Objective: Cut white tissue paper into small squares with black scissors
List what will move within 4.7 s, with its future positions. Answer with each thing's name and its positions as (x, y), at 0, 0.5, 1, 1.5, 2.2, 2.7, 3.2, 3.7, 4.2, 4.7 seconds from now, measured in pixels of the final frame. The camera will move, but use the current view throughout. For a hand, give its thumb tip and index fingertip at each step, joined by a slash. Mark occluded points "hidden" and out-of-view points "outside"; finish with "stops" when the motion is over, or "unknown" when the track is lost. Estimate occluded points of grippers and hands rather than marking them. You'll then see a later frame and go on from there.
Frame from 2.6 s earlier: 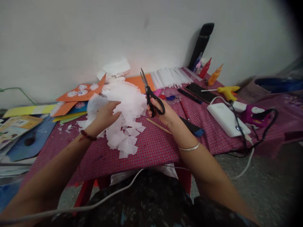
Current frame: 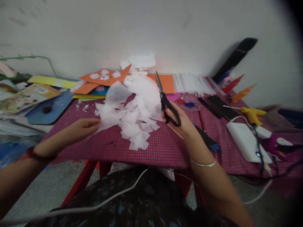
black-handled scissors: (164, 101) (122, 153) (115, 158) (119, 158) (106, 152) (108, 149) (105, 148) (110, 144) (106, 146) (106, 147)
white tissue paper strip: (107, 124) (82, 142) (86, 146) (84, 145) (85, 143) (80, 140) (87, 134) (81, 121) (87, 133) (89, 135)
left hand: (101, 128)/(104, 127) (83, 137)/(79, 142) (84, 143)/(86, 146) (80, 145)/(81, 140) (82, 143)/(80, 145) (78, 139)/(76, 142) (86, 135)/(82, 138) (81, 121)/(77, 123) (89, 133)/(88, 135) (91, 134)/(91, 137)
right hand: (163, 109)/(161, 106) (126, 171)/(121, 155) (113, 167)/(113, 164) (120, 171)/(118, 164) (102, 161)/(104, 159) (105, 159)/(107, 154) (101, 158)/(104, 155) (115, 147)/(110, 157) (101, 155)/(105, 152) (99, 155)/(105, 150)

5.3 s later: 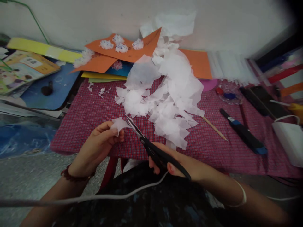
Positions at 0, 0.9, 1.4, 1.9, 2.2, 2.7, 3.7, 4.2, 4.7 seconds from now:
black-handled scissors: (151, 148) (149, 150) (148, 147) (153, 145) (162, 147) (194, 141) (210, 139) (186, 166) (157, 164)
white tissue paper strip: hidden hidden hidden hidden hidden hidden (176, 115) (139, 133) (119, 133)
left hand: (121, 131)/(115, 133) (123, 127)/(119, 128) (129, 129)/(126, 133) (121, 126)/(119, 122) (133, 135)/(135, 116) (129, 134)/(136, 126) (175, 126)/(169, 128) (141, 134)/(133, 133) (117, 135)/(112, 136)
right hand: (167, 171)/(146, 156) (163, 166)/(148, 161) (155, 162)/(147, 156) (172, 151)/(149, 158) (183, 153)/(154, 157) (218, 151)/(182, 150) (233, 153)/(198, 147) (218, 197)/(175, 165) (171, 194)/(149, 164)

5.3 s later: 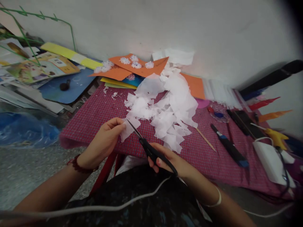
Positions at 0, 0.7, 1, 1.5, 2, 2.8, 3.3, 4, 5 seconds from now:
black-handled scissors: (148, 148) (153, 140) (151, 143) (150, 144) (150, 140) (150, 142) (152, 141) (154, 137) (153, 141)
white tissue paper strip: (128, 129) (122, 123) (125, 122) (130, 128) (130, 126) (129, 123) (129, 120) (126, 116) (132, 125)
left hand: (130, 126)/(124, 128) (126, 124)/(124, 123) (129, 122)/(129, 121) (134, 128)/(132, 129) (134, 128)/(132, 128) (135, 124)/(130, 130) (135, 123)/(131, 127) (129, 116)/(126, 114) (139, 127)/(132, 130)
right hand: (154, 165)/(143, 150) (163, 152)/(152, 154) (161, 155)/(150, 152) (149, 162)/(144, 146) (151, 149)/(146, 145) (152, 155)/(146, 147) (157, 154)/(149, 149) (168, 144)/(149, 146) (155, 153)/(148, 143)

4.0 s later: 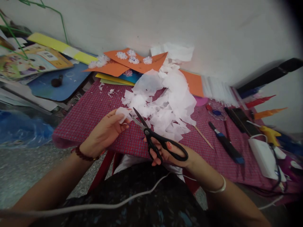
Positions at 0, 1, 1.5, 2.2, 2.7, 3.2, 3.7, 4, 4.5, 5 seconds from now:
black-handled scissors: (153, 136) (151, 140) (154, 135) (201, 133) (188, 141) (170, 151) (153, 146) (153, 143) (155, 139) (150, 142)
white tissue paper strip: (123, 114) (130, 124) hidden hidden hidden hidden hidden hidden hidden hidden
white tissue paper strip: hidden hidden hidden (165, 120) (169, 108) (142, 133) (129, 134) (128, 131) (119, 119) (128, 129)
left hand: (126, 115)/(123, 113) (137, 126)/(130, 129) (137, 119)/(135, 118) (162, 127)/(158, 126) (169, 117)/(161, 117) (143, 141)/(134, 141) (130, 141)/(121, 143) (131, 134)/(126, 135) (121, 121)/(117, 121) (131, 127)/(126, 130)
right hand: (167, 144)/(147, 146) (154, 153)/(147, 142) (170, 142)/(146, 146) (216, 143)/(190, 139) unknown

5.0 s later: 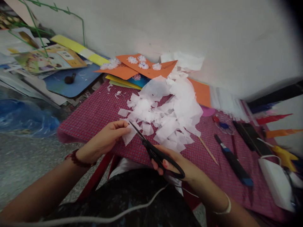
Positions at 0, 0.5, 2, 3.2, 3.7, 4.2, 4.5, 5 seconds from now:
black-handled scissors: (151, 148) (150, 147) (153, 144) (216, 151) (215, 152) (189, 164) (167, 160) (150, 147)
white tissue paper strip: (130, 132) (130, 132) (130, 124) hidden hidden hidden hidden hidden
white tissue paper strip: (166, 130) (166, 130) (166, 130) (166, 130) (172, 129) (154, 128) (139, 132) (130, 129)
left hand: (134, 130)/(128, 132) (134, 130)/(130, 133) (133, 125)/(130, 129) (164, 123)/(163, 122) (174, 127)/(167, 127) (158, 125)/(154, 110) (140, 128)/(137, 117) (130, 126)/(127, 117)
right hand: (161, 165)/(148, 155) (155, 159)/(146, 149) (168, 157)/(150, 159) (235, 165)/(200, 155) (231, 168)/(201, 159) (209, 194)/(176, 158) (179, 187)/(156, 152) (153, 164)/(144, 146)

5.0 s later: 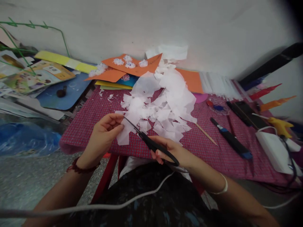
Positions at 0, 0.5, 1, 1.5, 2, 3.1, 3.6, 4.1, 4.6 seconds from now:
black-handled scissors: (148, 141) (152, 140) (155, 143) (151, 141) (154, 138) (151, 143) (151, 139) (167, 135) (198, 132)
left hand: (126, 126)/(122, 118) (128, 130)/(127, 128) (132, 125)/(131, 126) (135, 127)/(133, 130) (127, 127)/(123, 129) (133, 127)/(129, 129) (133, 126)/(129, 128) (130, 118)/(129, 114) (154, 103)/(154, 100)
right hand: (152, 155)/(143, 142) (159, 152)/(149, 144) (162, 157)/(149, 143) (154, 155)/(147, 144) (162, 151)/(154, 149) (158, 157)/(152, 152) (158, 151)/(150, 147) (187, 144)/(161, 143) (212, 141)/(189, 137)

